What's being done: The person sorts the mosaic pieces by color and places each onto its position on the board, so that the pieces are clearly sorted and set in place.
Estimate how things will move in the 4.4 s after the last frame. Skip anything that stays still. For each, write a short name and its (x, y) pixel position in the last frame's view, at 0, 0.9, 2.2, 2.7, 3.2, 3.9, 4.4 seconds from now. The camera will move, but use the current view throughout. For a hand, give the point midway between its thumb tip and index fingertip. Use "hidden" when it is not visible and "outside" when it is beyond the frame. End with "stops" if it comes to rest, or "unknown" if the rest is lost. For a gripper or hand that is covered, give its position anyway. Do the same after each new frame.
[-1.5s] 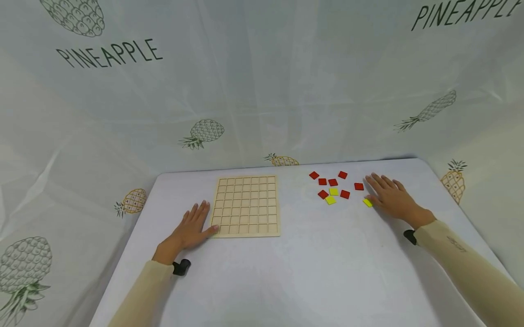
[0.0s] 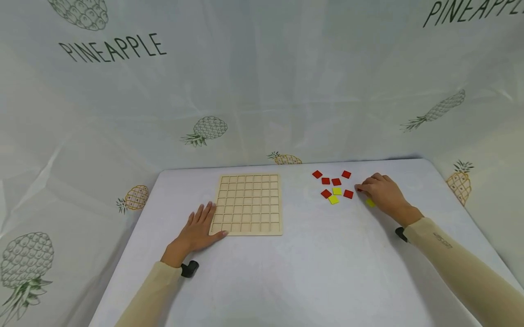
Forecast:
red square tile: (360, 189) (316, 191) (241, 204) (228, 200) (220, 199) stops
right hand: (365, 193) (321, 194) (241, 206) (228, 202) (220, 202) (219, 204) (227, 202)

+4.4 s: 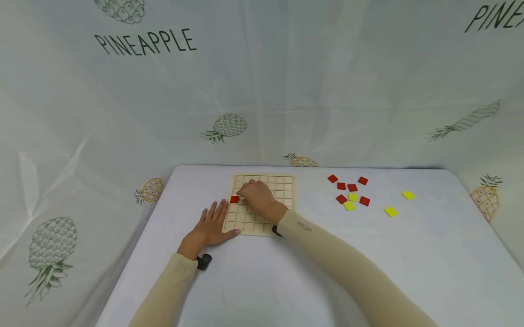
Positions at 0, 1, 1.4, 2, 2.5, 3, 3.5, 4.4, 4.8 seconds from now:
red square tile: (364, 201) (364, 201) (364, 201) (364, 201) (364, 201) (363, 203) (357, 200) (280, 199) (259, 200)
right hand: (241, 200) (326, 202) (363, 209) (388, 212) (373, 206) (368, 208) (362, 205) (281, 202) (259, 202)

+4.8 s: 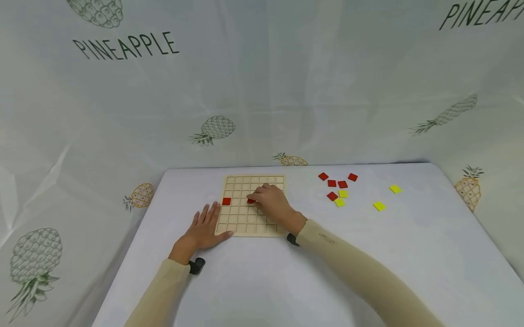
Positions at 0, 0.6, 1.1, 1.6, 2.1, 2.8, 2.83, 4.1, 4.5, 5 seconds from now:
red square tile: (251, 201) (239, 200) stops
red square tile: (332, 196) (332, 196) (332, 196) (332, 196) (332, 196) (332, 196) (332, 196) (330, 198) (328, 197) (301, 198)
right hand: (251, 203) (238, 203) (234, 203) (235, 205) (242, 207) (288, 201) (290, 201) (334, 200) (331, 201) (303, 200)

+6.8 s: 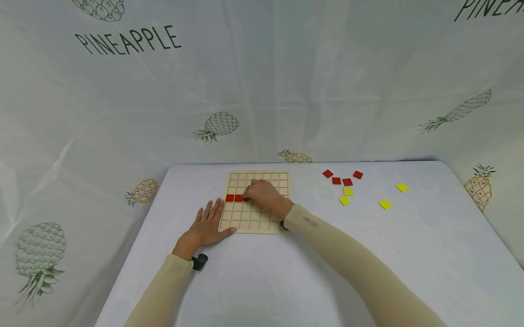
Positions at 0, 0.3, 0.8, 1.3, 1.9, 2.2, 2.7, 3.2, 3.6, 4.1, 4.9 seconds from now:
red square tile: (347, 182) (347, 182) (347, 182) (347, 182) (347, 182) (347, 182) (347, 182) (347, 182) (348, 183) (348, 184) (312, 186)
right hand: (245, 203) (245, 203) (247, 203) (249, 203) (297, 195) (328, 191) (358, 186) (357, 184) (352, 186) (352, 185) (314, 187)

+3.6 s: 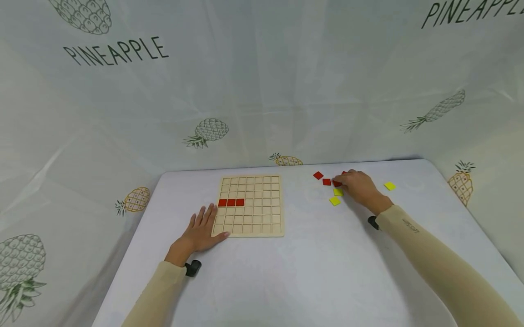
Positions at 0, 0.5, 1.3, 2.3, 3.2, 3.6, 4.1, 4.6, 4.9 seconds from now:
red square tile: (337, 183) (338, 184) (302, 188) (259, 200) (248, 202) stops
right hand: (341, 186) (342, 186) (304, 189) (259, 203) (249, 204) (249, 204) (253, 206) (257, 205) (270, 201)

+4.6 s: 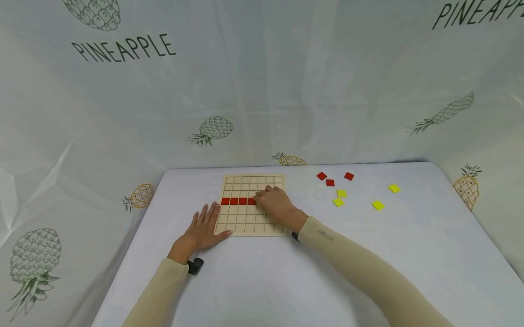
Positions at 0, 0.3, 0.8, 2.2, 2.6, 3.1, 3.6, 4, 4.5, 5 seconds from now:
red square tile: (330, 183) (330, 183) hidden (330, 184) (328, 185) (320, 189) (306, 194) (295, 199) (281, 201) (270, 202)
right hand: (259, 204) (273, 200) (314, 193) (333, 187) (335, 189) (324, 191) (311, 197) (299, 201) (285, 203) (272, 203)

